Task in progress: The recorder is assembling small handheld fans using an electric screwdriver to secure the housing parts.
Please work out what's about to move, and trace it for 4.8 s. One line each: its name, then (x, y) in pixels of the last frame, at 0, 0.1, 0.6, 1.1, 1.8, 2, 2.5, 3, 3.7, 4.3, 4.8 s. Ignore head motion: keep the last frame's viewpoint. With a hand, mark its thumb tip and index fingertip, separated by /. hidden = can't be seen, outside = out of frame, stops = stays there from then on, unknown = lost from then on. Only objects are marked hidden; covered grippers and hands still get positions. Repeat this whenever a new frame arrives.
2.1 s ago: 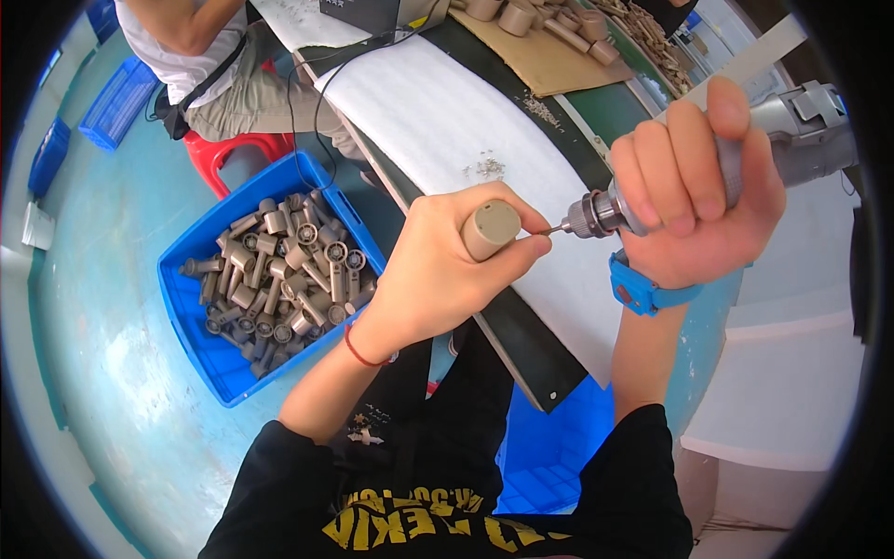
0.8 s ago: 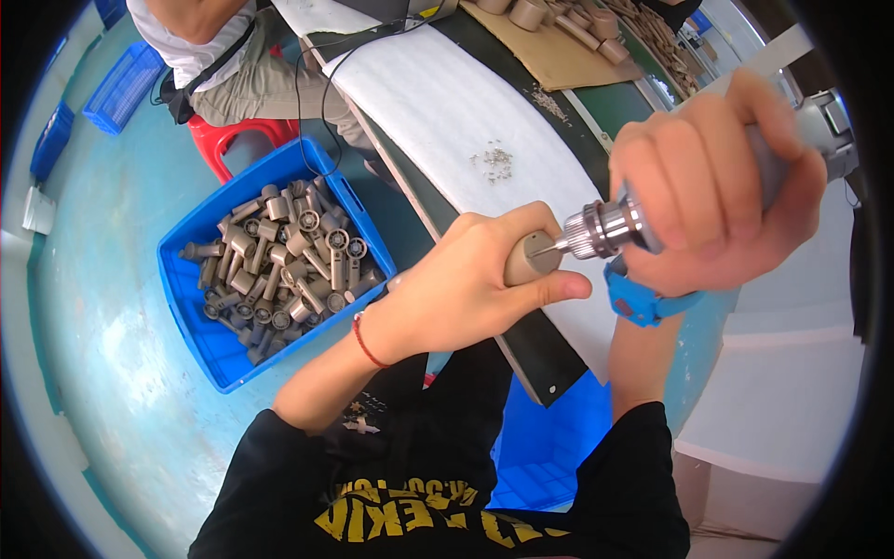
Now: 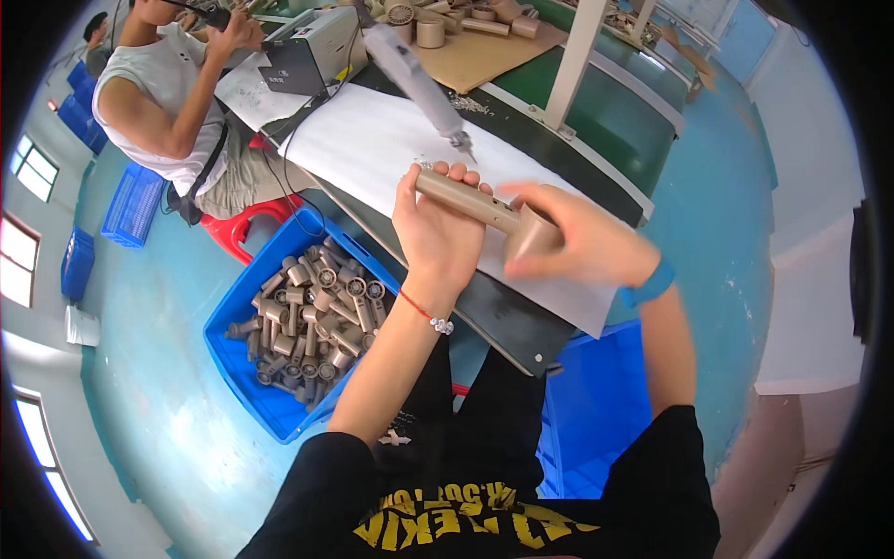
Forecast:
grey electric screwdriver: (416, 87) (416, 87) (416, 87) (457, 80) (481, 75) (470, 74) (465, 75) (463, 79) (440, 52) (386, 41) (391, 48)
beige handheld fan: (489, 212) (525, 211) (565, 154) (571, 144) stops
beige handheld fan: hidden hidden hidden hidden (368, 322) (356, 321) (317, 292) (391, 256) (388, 185) (353, 185) (351, 190)
left hand: (417, 167)/(444, 172) (417, 182)/(454, 183) (396, 380)/(393, 383) (417, 376)/(411, 384) (386, 325)/(374, 329) (363, 315)/(352, 322) (325, 270)/(324, 278) (422, 255)/(417, 243) (419, 181)/(420, 164) (388, 178)/(383, 160) (369, 188)/(360, 180)
right hand: (517, 227)/(518, 173) (551, 258)/(545, 213) (591, 167)/(585, 131) (450, 105)/(457, 68) (477, 60)/(463, 55) (465, 64)/(450, 65) (447, 68)/(449, 79) (441, 72)/(447, 85) (447, 8)/(423, 24) outside outside

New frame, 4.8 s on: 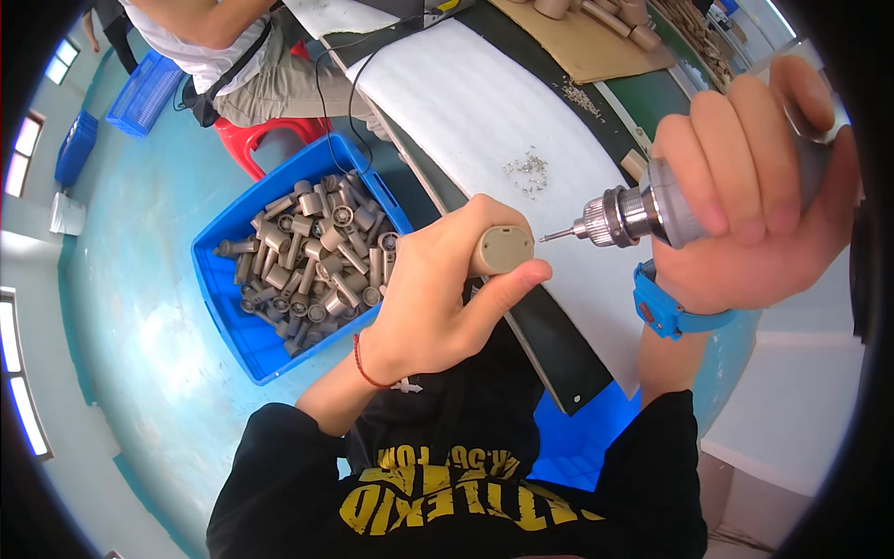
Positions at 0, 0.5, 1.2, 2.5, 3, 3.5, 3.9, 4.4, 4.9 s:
grey electric screwdriver: (726, 196) (727, 211) (745, 254) (721, 321) (749, 361) (774, 407) (746, 437) (729, 457) (744, 399)
beige handheld fan: (500, 252) (518, 256) (532, 273) (534, 335) (522, 369) (551, 370) (563, 367) stops
left hand: (535, 271)/(514, 238) (547, 275)/(529, 246) (554, 290)/(540, 263) (566, 325)/(556, 309) (584, 333)/(570, 322) (584, 350)/(569, 295) (575, 356)/(560, 326) (592, 364)/(569, 331) (587, 370)/(567, 341)

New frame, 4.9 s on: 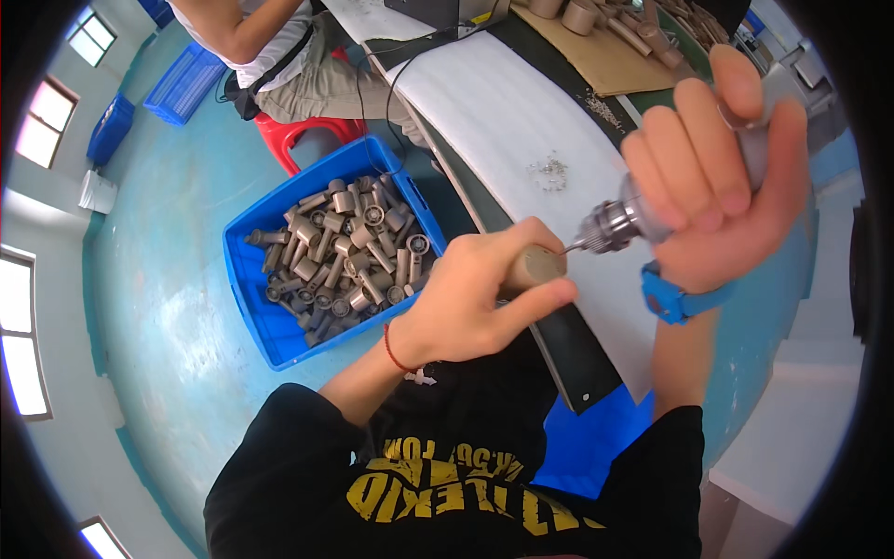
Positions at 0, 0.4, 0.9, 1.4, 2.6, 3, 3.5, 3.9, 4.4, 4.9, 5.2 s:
grey electric screwdriver: (698, 182) (604, 112) (542, 85) (542, 85) (612, 102) (618, 129) (637, 153) (639, 144) (611, 139) (605, 154) (613, 112)
beige handheld fan: (534, 270) (537, 270) (663, 237) (614, 213) (602, 166) stops
beige handheld fan: hidden hidden hidden (370, 285) (396, 242) (483, 245) (494, 238) (489, 232) (491, 242) (499, 247) (463, 241)
left hand: (567, 296)/(546, 268) (457, 155)/(517, 165) (583, 262)/(590, 225) (393, 287)/(385, 279) (404, 241)/(401, 230) (522, 255)/(523, 224) (536, 255)/(537, 244) (523, 247)/(509, 227) (525, 254)/(508, 233) (526, 259)/(506, 246) (488, 240)/(478, 250)
right hand: (780, 96)/(726, 102) (610, 156)/(616, 121) (650, 274)/(661, 232) (609, 174)/(621, 133) (606, 91)/(595, 77) (668, 91)/(644, 64) (708, 92)/(685, 76) (723, 82)/(697, 82) (691, 58)/(666, 75) (695, 85)/(669, 96) (640, 90)/(603, 75)

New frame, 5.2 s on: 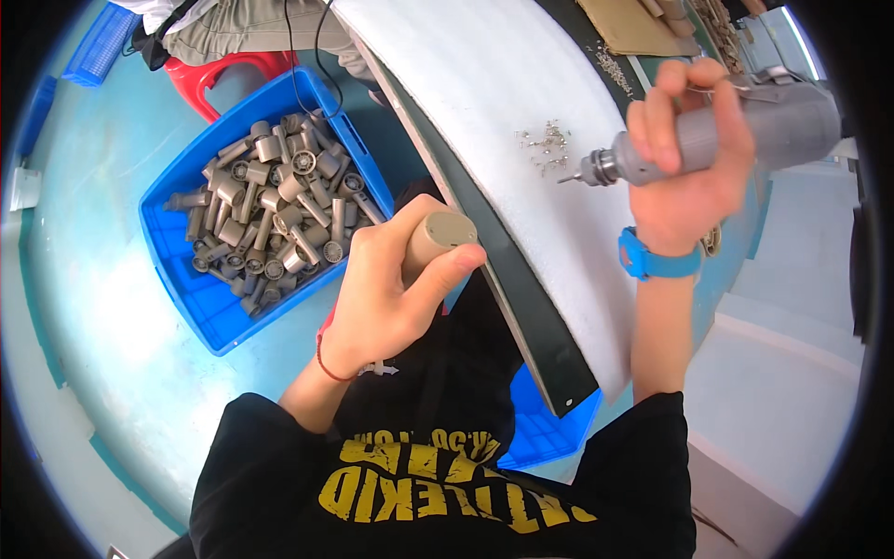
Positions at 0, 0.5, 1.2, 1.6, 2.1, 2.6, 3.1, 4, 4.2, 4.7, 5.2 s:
grey electric screwdriver: (712, 137) (708, 128) (738, 156) (742, 213) (748, 252) (744, 265) (754, 277) (777, 257) (795, 247) (781, 259) (759, 221)
beige handheld fan: (440, 243) (456, 244) (505, 215) (499, 237) (507, 259) (515, 265) (532, 279) (529, 276) (528, 268) (549, 290) (569, 337)
left hand: (479, 251)/(457, 251) (502, 256)/(481, 243) (543, 231)/(544, 199) (548, 257)/(550, 239) (549, 272)/(545, 253) (552, 287)/(539, 239) (566, 308)/(539, 263) (564, 307)/(544, 263) (448, 65)/(566, 137) (570, 97)/(594, 181) (663, 164)/(625, 249)
right hand: (735, 109)/(694, 67) (717, 91)/(672, 63) (757, 126)/(722, 101) (823, 204)/(801, 177) (838, 247)/(818, 218) (835, 295)/(821, 248) (722, 333)/(785, 303) unknown

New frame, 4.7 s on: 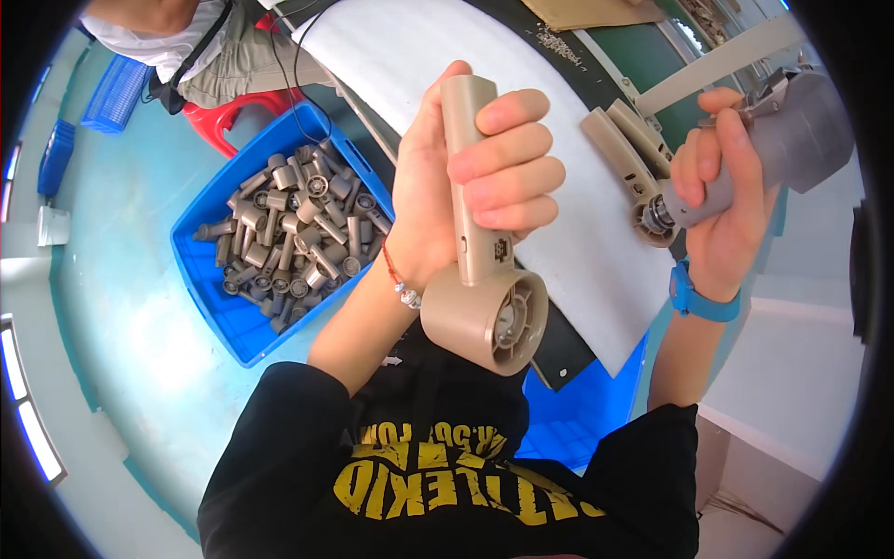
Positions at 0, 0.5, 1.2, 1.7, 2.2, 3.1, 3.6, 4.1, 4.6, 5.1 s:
grey electric screwdriver: (747, 161) (709, 131) (752, 110) (756, 177) (780, 182) (562, 66) (668, 184) (608, 176) (709, 187) (693, 198)
beige handheld fan: (482, 231) (491, 261) (579, 208) (571, 170) stops
beige handheld fan: hidden hidden hidden hidden (336, 241) (333, 231) (446, 231) (468, 271) (413, 244) (456, 250)
left hand: (458, 64)/(480, 118) (526, 79)/(503, 157) (510, 112)/(555, 131) (556, 299)/(556, 208) (351, 236)/(328, 236) (354, 224)/(346, 215) (495, 254)/(500, 227) (493, 270)/(489, 251) (420, 165)/(466, 228) (487, 263)/(483, 244)
right hand: (730, 119)/(699, 96) (667, 105)/(646, 98) (727, 55)/(717, 59) (776, 117)/(748, 100) (811, 130)/(791, 105) (569, 26)/(530, 13) (761, 158)/(751, 164) (681, 213)/(690, 166) (768, 215)/(763, 192) (759, 238)/(759, 214)

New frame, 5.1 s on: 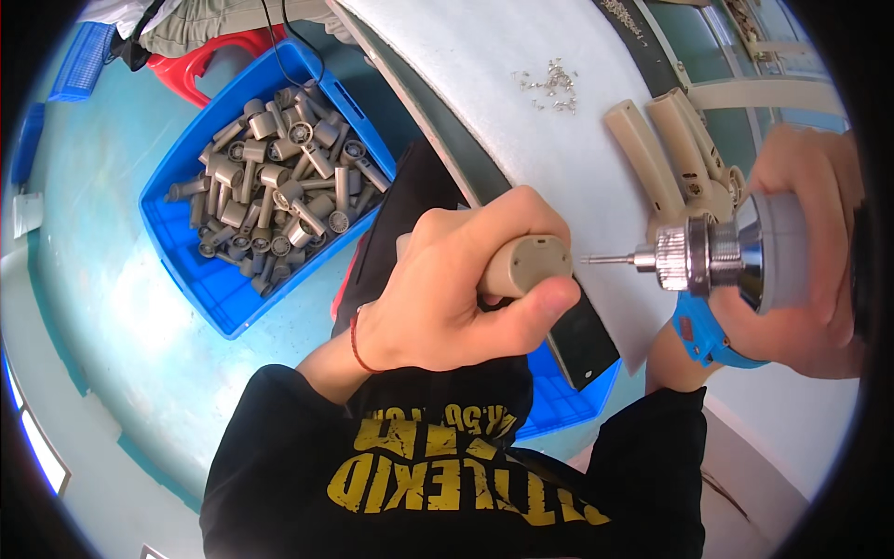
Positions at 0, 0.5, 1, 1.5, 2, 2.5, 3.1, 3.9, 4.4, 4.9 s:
grey electric screwdriver: (775, 252) (764, 253) (765, 182) (729, 55) (760, 81) (798, 190) (796, 237) (792, 270) (789, 296) (811, 347)
beige handheld fan: (522, 268) (533, 270) (494, 237) (468, 225) (469, 215) (504, 228) (516, 242) (545, 276) (556, 291) (579, 301)
left hand: (578, 307)/(546, 254) (594, 300)/(560, 253) (529, 250)/(512, 239) (512, 233)/(489, 228) (524, 218)/(512, 207) (552, 235)/(565, 213) (559, 263)/(540, 225) (597, 318)/(567, 266) (601, 339)/(577, 284) (622, 346)/(598, 288)

